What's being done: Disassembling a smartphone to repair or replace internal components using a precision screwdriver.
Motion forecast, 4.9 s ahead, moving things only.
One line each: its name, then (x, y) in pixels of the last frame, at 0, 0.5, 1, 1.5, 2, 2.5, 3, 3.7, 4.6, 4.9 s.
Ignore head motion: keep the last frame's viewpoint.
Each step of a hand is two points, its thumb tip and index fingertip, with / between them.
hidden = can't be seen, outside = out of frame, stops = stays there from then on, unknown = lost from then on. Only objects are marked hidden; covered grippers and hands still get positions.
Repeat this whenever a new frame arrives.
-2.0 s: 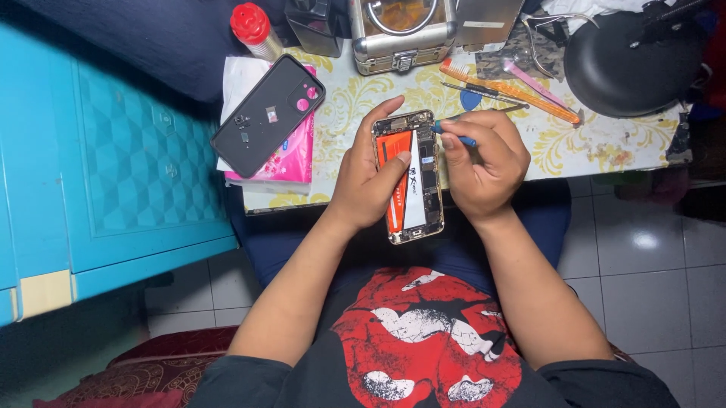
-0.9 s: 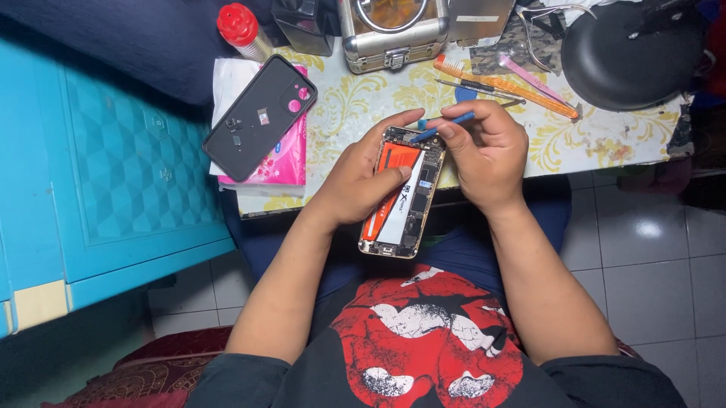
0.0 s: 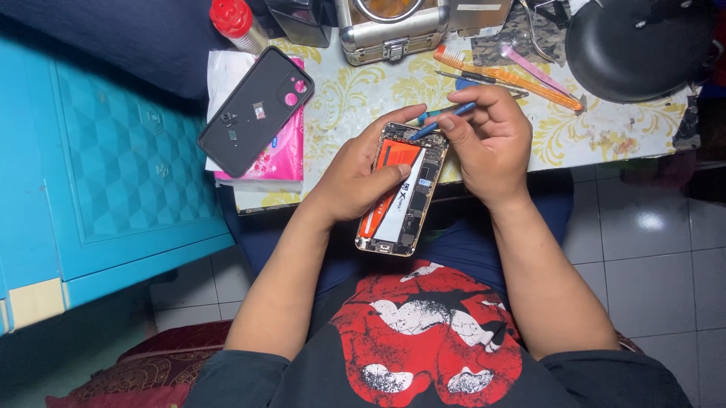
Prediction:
blue plastic pry tool: (442, 121) (443, 120) (446, 113) (436, 120) (440, 121) (430, 125) (428, 124) (430, 118) (432, 122) (484, 112)
left hand: (405, 169)/(419, 112) (403, 166)/(417, 110) (399, 156)/(408, 98) (402, 157)/(412, 101) (406, 162)/(416, 106) (400, 159)/(410, 103) (398, 156)/(410, 103) (394, 143)/(407, 99) (403, 147)/(413, 100) (402, 147)/(412, 98)
right hand: (442, 116)/(454, 100) (443, 115)/(454, 102) (450, 111)/(457, 99) (445, 115)/(453, 109) (440, 115)/(446, 105) (431, 123)/(445, 123) (427, 122)/(441, 122) (433, 117)/(446, 116) (433, 120)/(445, 120) (496, 100)/(507, 65)

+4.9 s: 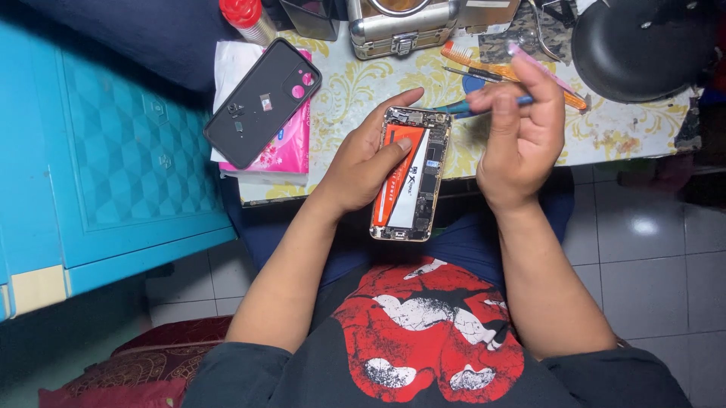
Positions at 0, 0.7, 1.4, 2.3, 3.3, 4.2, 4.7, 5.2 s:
left hand: (409, 142)/(420, 93) (395, 153)/(407, 96) (395, 156)/(408, 96) (393, 155)/(406, 95) (396, 149)/(412, 90) stops
right hand: (506, 96)/(516, 61) (401, 128)/(408, 119) (410, 129)/(415, 126) (424, 119)/(423, 124) (425, 121)/(427, 128) (420, 141)/(427, 148) (411, 163)/(418, 151) (412, 164)/(419, 153)

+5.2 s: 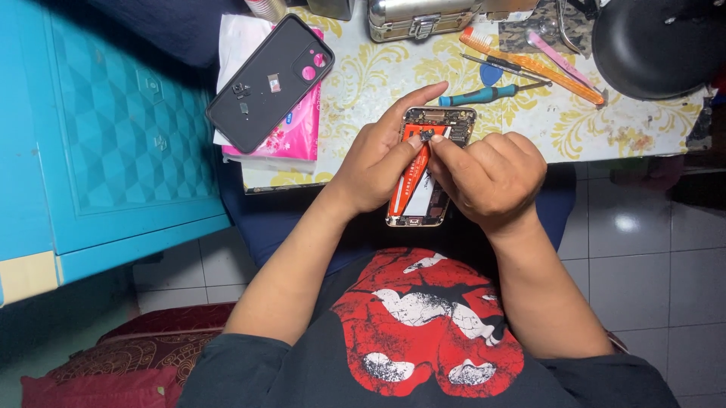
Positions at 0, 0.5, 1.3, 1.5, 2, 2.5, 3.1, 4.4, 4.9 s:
blue plastic pry tool: hidden hidden (489, 129) (491, 133) (490, 138) (504, 133) hidden hidden hidden
small black phone component: (427, 136) (430, 134) (440, 117) (442, 120) (446, 123) (457, 116) hidden hidden hidden
left hand: (418, 137)/(444, 87) (419, 137)/(443, 87) (425, 122)/(446, 95) (423, 119)/(435, 127) (423, 118)/(432, 133) (419, 114)/(435, 118) (414, 114)/(431, 81) (416, 124)/(436, 83) (418, 127)/(440, 83)
right hand: (432, 153)/(439, 142) (436, 146)/(447, 142) (454, 116)/(458, 119) (457, 122)/(455, 127) (460, 129)/(454, 129) (473, 119)/(470, 119) (505, 115)/(498, 118) (438, 114)/(437, 97) (441, 108)/(444, 108)

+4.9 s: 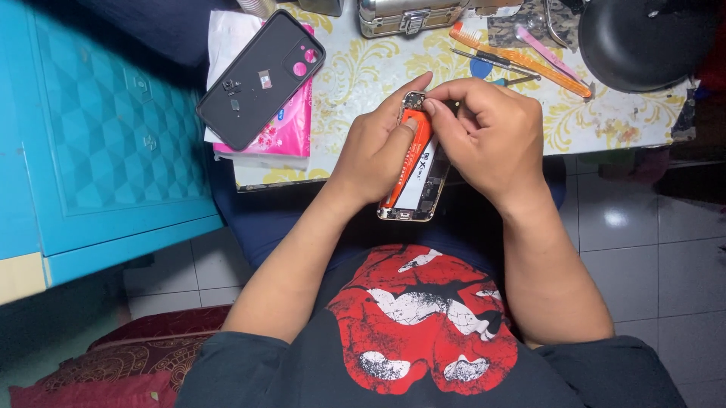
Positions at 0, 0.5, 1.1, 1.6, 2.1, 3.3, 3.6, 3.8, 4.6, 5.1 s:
opened smartphone with orange and white battery: (419, 158) (417, 158) (418, 157) (419, 154) (423, 152) (313, 213) (328, 196) (347, 179) (384, 139) (393, 147)
blue plastic pry tool: hidden (481, 109) (482, 113) (484, 111) (501, 105) hidden hidden hidden hidden hidden
small black phone component: hidden hidden hidden hidden hidden hidden hidden (437, 119) (434, 111) (422, 127)
thin metal bracket: hidden hidden (433, 96) (437, 95) (453, 89) (256, 19) hidden hidden hidden hidden
left hand: (410, 121)/(431, 77) (422, 121)/(420, 130) (419, 117)/(417, 129) (424, 101)/(413, 134) (422, 95)/(403, 131) (271, 173)/(294, 178) (290, 165)/(307, 153) (323, 154)/(326, 130) (375, 118)/(358, 65) (412, 135)/(414, 115)
right hand: (433, 102)/(436, 102) (447, 98)/(447, 98) (449, 103)/(447, 104) (450, 100)/(451, 103) (471, 89)/(467, 93) (260, 22)/(275, 42) (328, 4)/(337, 13) (470, 48)/(459, 67) (443, 113)/(446, 111) (438, 123)/(441, 125)

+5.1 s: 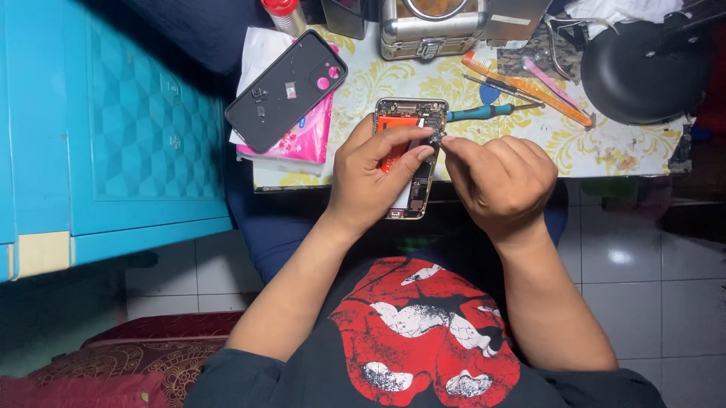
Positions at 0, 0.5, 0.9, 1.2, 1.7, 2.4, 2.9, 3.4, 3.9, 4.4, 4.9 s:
opened smartphone with orange and white battery: (407, 159) (412, 159) (419, 166) (420, 166) (419, 167) (399, 165) (415, 162) (414, 170) (416, 162) (415, 167) (412, 171)
blue plastic pry tool: hidden hidden hidden (479, 152) (477, 154) (500, 85) (520, 26) (520, 122) (506, 68) (450, 101) (450, 101)
small black phone component: (434, 142) (438, 144) (437, 136) (437, 135) (438, 139) (341, 129) (282, 123) stops
left hand: (425, 148)/(428, 130) (426, 146)/(431, 133) (426, 137)/(429, 131) (430, 139)/(434, 126) (429, 140)/(435, 128) (375, 121)/(363, 108) (415, 143)/(380, 123) (415, 146)/(403, 115) (416, 136)/(418, 96) (414, 145)/(423, 97) (411, 151)/(429, 93)
right hand: (450, 139)/(452, 142) (446, 141)/(452, 143) (448, 134)/(450, 133) (448, 132)/(449, 132) (447, 132)/(447, 132) (289, 102)/(304, 99) (522, 36)/(504, 27) (536, 106)/(558, 102) (504, 76)/(523, 44) (460, 94)/(447, 81) (427, 127)/(420, 119)

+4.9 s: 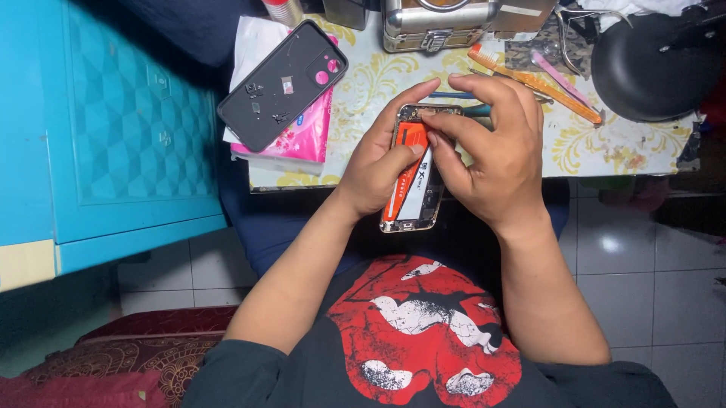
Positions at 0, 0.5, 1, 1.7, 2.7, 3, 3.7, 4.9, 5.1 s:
opened smartphone with orange and white battery: (417, 169) (420, 173) (418, 174) (414, 175) (410, 157) (396, 150) (403, 139) (419, 128) (418, 130)
teal precision screwdriver: (480, 111) (480, 111) (480, 111) (480, 111) (480, 111) (480, 111) (480, 111) (617, 70) (610, 86)
left hand: (417, 149)/(436, 87) (425, 156)/(445, 94) (424, 155)/(445, 96) (430, 151)/(453, 111) (398, 101)/(437, 89) (403, 124)/(394, 88) (423, 121)/(427, 72) (439, 160)/(466, 115) (440, 160)/(459, 120)
right hand: (435, 124)/(427, 116) (441, 132)/(440, 122) (441, 134)/(440, 124) (440, 141)/(440, 133) (458, 118)/(465, 92) (516, 108)/(516, 100) (536, 88)/(534, 83) (588, 96)/(593, 73) (567, 98)/(584, 87)

